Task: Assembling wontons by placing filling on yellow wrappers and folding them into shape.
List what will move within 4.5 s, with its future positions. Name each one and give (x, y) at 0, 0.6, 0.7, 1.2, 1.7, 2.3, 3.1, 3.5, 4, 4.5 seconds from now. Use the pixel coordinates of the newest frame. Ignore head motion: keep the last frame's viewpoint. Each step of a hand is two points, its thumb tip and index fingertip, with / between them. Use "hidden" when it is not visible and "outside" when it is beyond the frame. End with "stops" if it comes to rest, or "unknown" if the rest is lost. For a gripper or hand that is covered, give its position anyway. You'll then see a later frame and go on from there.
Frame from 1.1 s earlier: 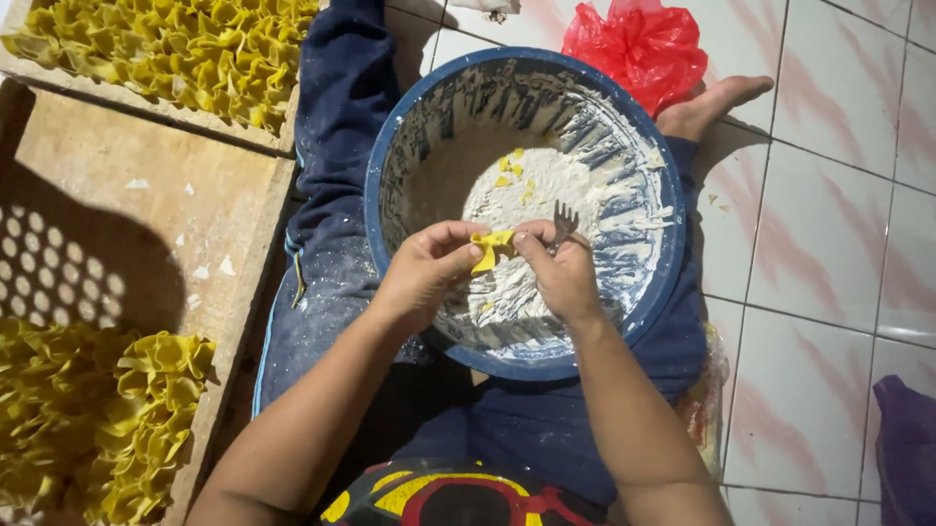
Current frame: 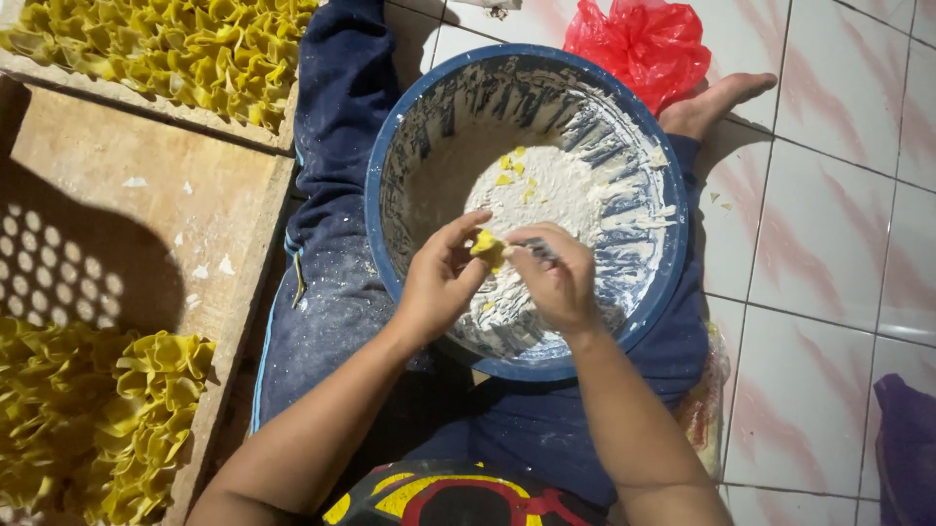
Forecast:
folded yellow wonton: (487, 247) (474, 242) (470, 245) (243, 285) (182, 296) (218, 307) (219, 331) stops
metal fork: (543, 253) (522, 229) (527, 229) (542, 218) (533, 222) (525, 220) (515, 220) (517, 222) (599, 233) (581, 217)
left hand: (485, 264)/(486, 216) (478, 238)/(478, 226) (474, 238)/(478, 223) (277, 284)/(265, 271) (201, 299)/(190, 294) (229, 312)/(212, 316) (311, 277)/(301, 264) (334, 253)/(346, 234) (559, 224)/(559, 220) (550, 198)/(547, 196)
right hand: (509, 246)/(505, 241) (534, 234)/(529, 227) (537, 235)/(533, 229) (540, 229)/(547, 223) (530, 235)/(537, 231) (527, 231)/(532, 229) (519, 233)/(524, 226) (525, 234)/(527, 226) (575, 225)/(577, 215) (560, 213)/(571, 206)

